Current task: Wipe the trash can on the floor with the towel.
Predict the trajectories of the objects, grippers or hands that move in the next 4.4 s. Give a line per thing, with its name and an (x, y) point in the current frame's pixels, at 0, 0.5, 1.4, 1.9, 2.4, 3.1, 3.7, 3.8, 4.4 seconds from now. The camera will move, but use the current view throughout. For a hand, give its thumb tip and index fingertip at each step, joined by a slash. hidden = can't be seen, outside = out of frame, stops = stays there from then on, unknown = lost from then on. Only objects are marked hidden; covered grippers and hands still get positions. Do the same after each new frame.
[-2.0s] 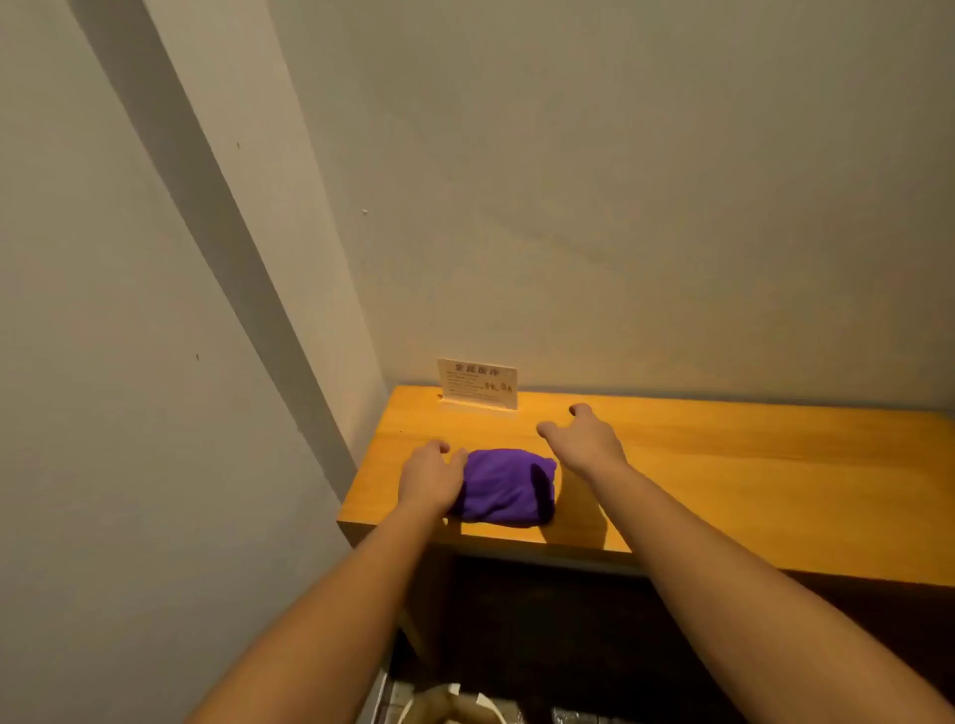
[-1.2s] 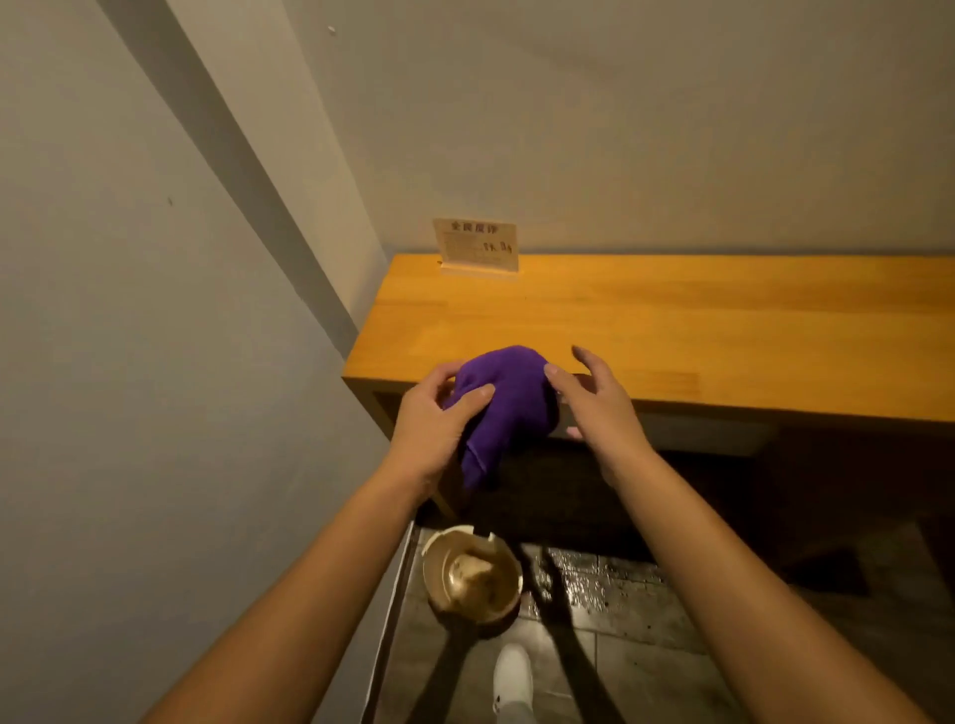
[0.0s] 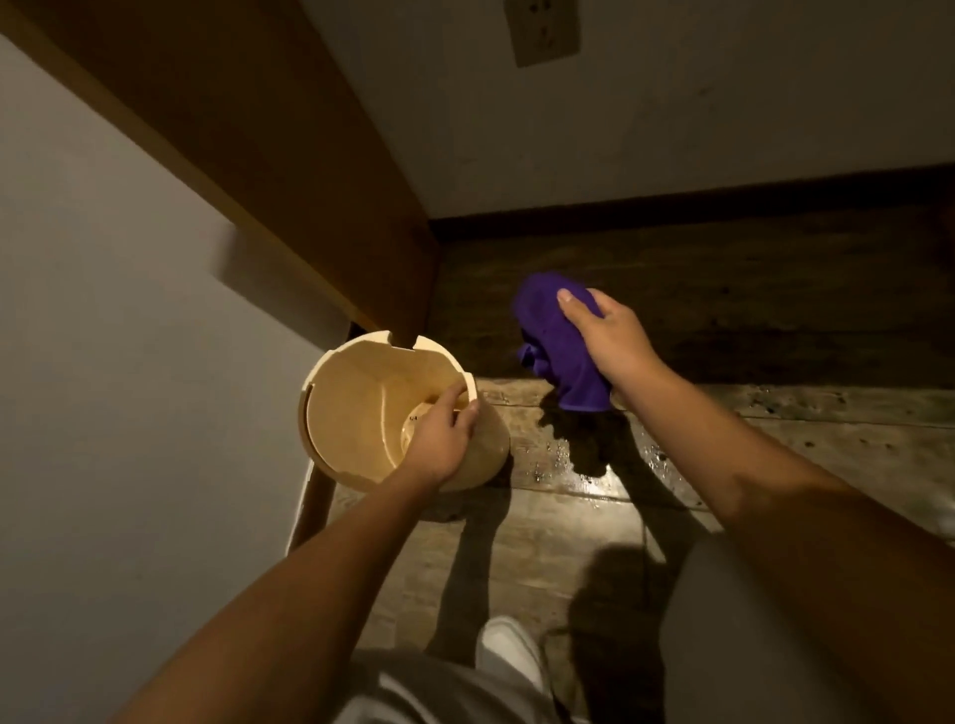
purple towel: (564, 340) (505, 331) (519, 414) (590, 433) (551, 430) (590, 426) (548, 414) (570, 412) (546, 399)
beige plastic trash can: (400, 415) (452, 437) (496, 439) (505, 450) (508, 438) (512, 442) (529, 423) (520, 427) (531, 437)
left hand: (473, 402)/(464, 382) (403, 400)/(406, 389) (405, 404)/(443, 423) (428, 412)/(458, 432) (430, 393)/(461, 417) (429, 383)/(462, 404) (440, 377)/(479, 400) (431, 381)/(464, 406) (475, 384)/(508, 418)
right hand: (558, 293)/(561, 291) (507, 268)/(505, 257) (478, 378)/(485, 363) (569, 381)/(578, 377) (523, 388)/(528, 371) (580, 378)/(585, 367) (515, 384)/(532, 353) (542, 379)/(555, 355) (505, 356)/(511, 327)

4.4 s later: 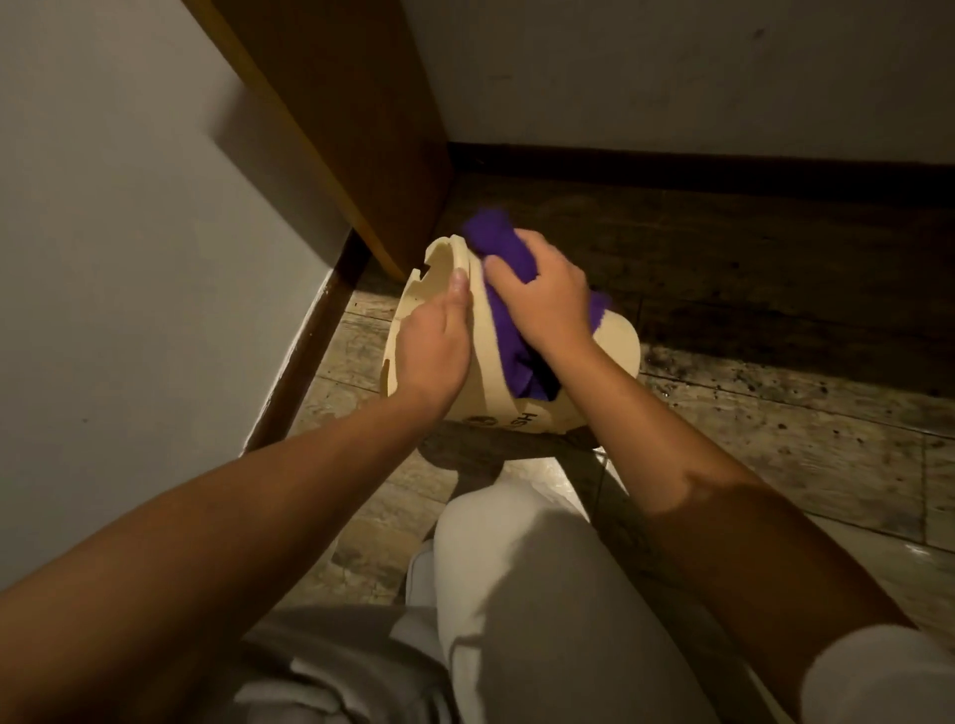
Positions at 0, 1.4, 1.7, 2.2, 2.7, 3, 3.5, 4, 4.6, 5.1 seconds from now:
purple towel: (522, 305) (582, 302) (511, 320) (555, 321) (546, 338) (593, 390) (495, 317) (603, 333) (546, 313) (586, 404)
beige plastic trash can: (500, 343) (485, 364) (474, 350) (483, 369) (477, 356) (475, 363) (499, 347) (490, 352) (490, 355) (492, 342)
left hand: (452, 272)/(480, 320) (489, 314)/(497, 322) (465, 289)/(465, 292) (433, 288)/(465, 314) (447, 282)/(449, 297) (426, 286)/(439, 297) (438, 292)/(471, 310) (420, 306)/(440, 325) (415, 304)/(419, 318) (412, 293)/(422, 306)
right hand: (490, 258)/(504, 235) (577, 280)/(615, 253) (504, 304)/(535, 274) (526, 317)/(552, 297) (529, 329)/(550, 297) (600, 352)/(617, 346) (457, 312)/(477, 277) (597, 325)/(624, 308) (543, 301)/(562, 276) (577, 417)/(592, 383)

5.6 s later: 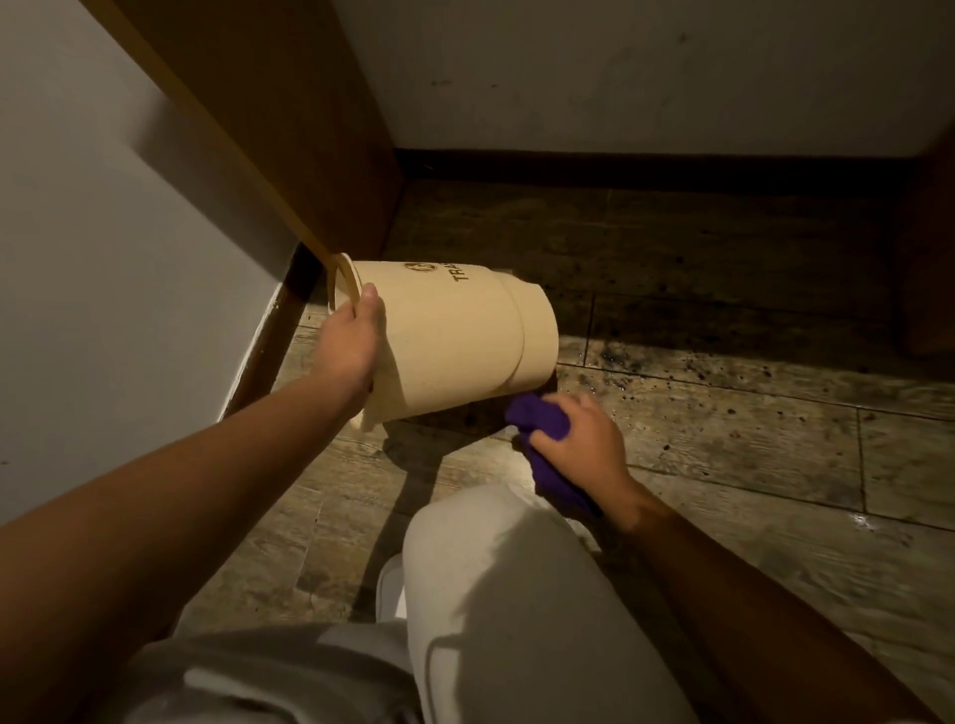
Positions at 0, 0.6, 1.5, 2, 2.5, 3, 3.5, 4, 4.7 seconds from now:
purple towel: (546, 445) (442, 296) (478, 287) (580, 306) (496, 314) (562, 308) (474, 320) (599, 323) (568, 323)
beige plastic trash can: (443, 337) (479, 335) (477, 339) (455, 342) (456, 375) (455, 356) (482, 368) (473, 362) (457, 340)
left hand: (367, 285)/(373, 300) (387, 281)/(427, 289) (405, 254)/(460, 275) (389, 244)/(431, 278) (398, 264)/(452, 297) (429, 272)/(458, 295) (417, 291)/(461, 313) (415, 282)/(440, 309) (433, 322)/(446, 336)
right hand: (530, 428)/(543, 391) (399, 320)/(418, 269) (439, 304)/(464, 255) (571, 299)/(608, 284) (472, 324)/(502, 291) (560, 283)/(584, 269) (461, 337)/(489, 295) (595, 318)/(623, 301) (562, 321)/(586, 306)

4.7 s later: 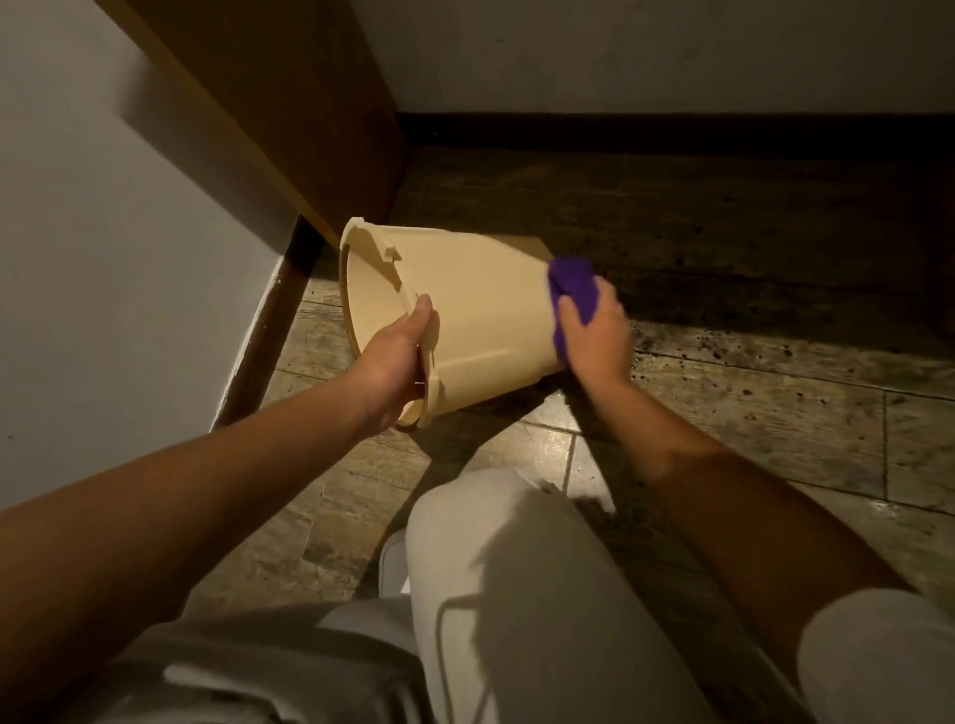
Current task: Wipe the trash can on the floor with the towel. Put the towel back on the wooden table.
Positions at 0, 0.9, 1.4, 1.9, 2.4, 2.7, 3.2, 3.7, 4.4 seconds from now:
purple towel: (573, 300) (584, 311) (465, 246) (562, 304) (523, 345) (520, 357) (462, 407) (375, 47) hidden
beige plastic trash can: (454, 318) (438, 328) (433, 315) (424, 316) (425, 316) (391, 285) (321, 306) (296, 293) (296, 293)
left hand: (427, 299)/(443, 314) (358, 259)/(379, 289) (406, 276)/(407, 247) (352, 253)/(354, 240) (354, 234)/(354, 234) (368, 205)/(348, 183) (417, 295)/(403, 256) outside/(300, 61) unknown
right hand: (566, 297)/(592, 282) (576, 303)/(606, 281) (453, 235)/(480, 195) (555, 294)/(578, 279) (504, 366)/(527, 324) (483, 334)/(503, 296) (418, 389)/(431, 336) outside unknown

